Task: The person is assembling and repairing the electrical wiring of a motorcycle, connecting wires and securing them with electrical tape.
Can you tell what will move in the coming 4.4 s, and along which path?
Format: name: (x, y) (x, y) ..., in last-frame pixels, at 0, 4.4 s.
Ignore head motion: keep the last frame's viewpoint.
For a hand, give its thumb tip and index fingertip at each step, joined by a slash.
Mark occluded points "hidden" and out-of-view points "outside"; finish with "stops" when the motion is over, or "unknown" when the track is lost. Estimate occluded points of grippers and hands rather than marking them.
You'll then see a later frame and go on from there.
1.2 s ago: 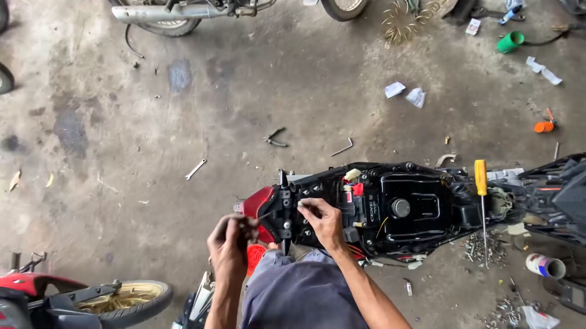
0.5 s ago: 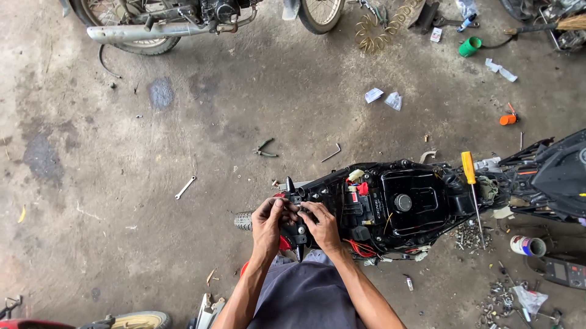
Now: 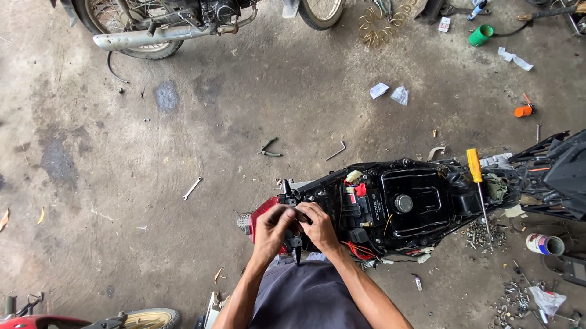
right hand: (295, 214)/(295, 209) (326, 186)/(330, 191)

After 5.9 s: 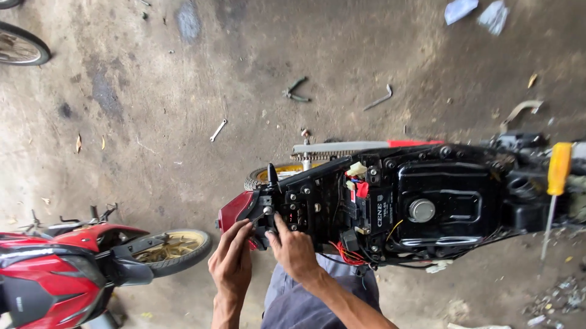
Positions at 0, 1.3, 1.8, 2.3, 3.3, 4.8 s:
right hand: (267, 232)/(277, 213) (257, 239)/(266, 220) (258, 240)/(267, 219) (267, 212)/(260, 195) (262, 217)/(262, 216) unknown

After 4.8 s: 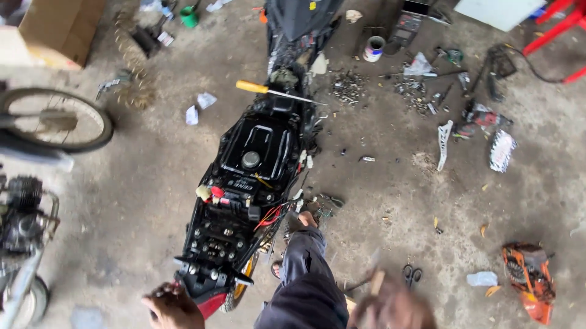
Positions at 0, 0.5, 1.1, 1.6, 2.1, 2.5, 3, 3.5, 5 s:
left hand: (146, 295)/(165, 288) (174, 284)/(167, 277) (177, 282)/(175, 279) (156, 293)/(167, 278) (136, 293)/(147, 283) (181, 287)/(175, 286) (149, 295)/(159, 287) (136, 297)/(160, 288) (189, 258)/(194, 251)

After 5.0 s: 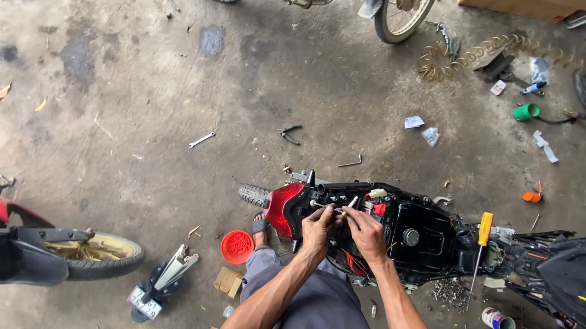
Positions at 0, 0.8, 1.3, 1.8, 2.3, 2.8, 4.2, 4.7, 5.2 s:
small silver wrench: (324, 207) (326, 205) (326, 203) (327, 199) (327, 200) (329, 203) hidden hidden (318, 310)
cigarette: (352, 203) (351, 195) (347, 191) (343, 187) (347, 189) (353, 193) outside hidden hidden
left hand: (331, 207)/(334, 206) (330, 203)/(335, 204) (330, 201)/(336, 204) (315, 204)/(310, 180) (314, 207)/(314, 181) (314, 207)/(313, 182) (311, 306)/(314, 308) outside (320, 317)/(316, 318)
right hand: (348, 216)/(341, 208) (348, 210)/(344, 201) (345, 203)/(340, 195) (343, 202)/(340, 192) (337, 201)/(341, 191) (336, 206)/(345, 196) outside unknown

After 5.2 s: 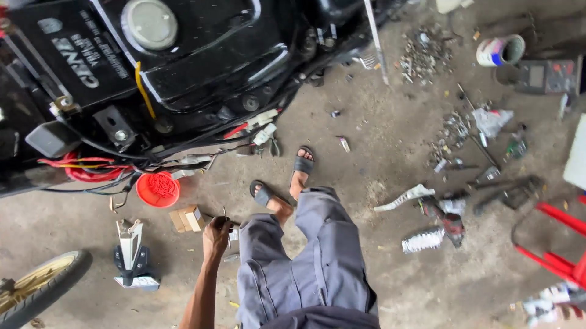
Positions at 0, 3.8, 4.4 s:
left hand: (229, 221)/(230, 222) (218, 201)/(216, 202) (198, 189)/(198, 188)

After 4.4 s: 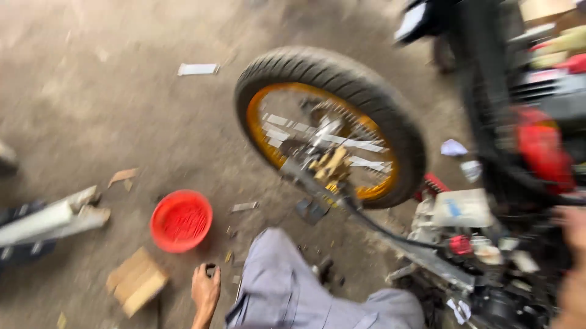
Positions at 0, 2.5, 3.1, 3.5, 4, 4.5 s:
left hand: (218, 267)/(215, 266) (502, 293)/(496, 275) (428, 320)/(429, 301) (415, 300)/(416, 290) (422, 296)/(419, 288) (416, 298)/(411, 292)
right hand: (568, 215)/(554, 210) outside/(427, 323) (423, 291)/(413, 279) (421, 285)/(413, 285) (422, 287)/(415, 287) (418, 288)/(411, 291)

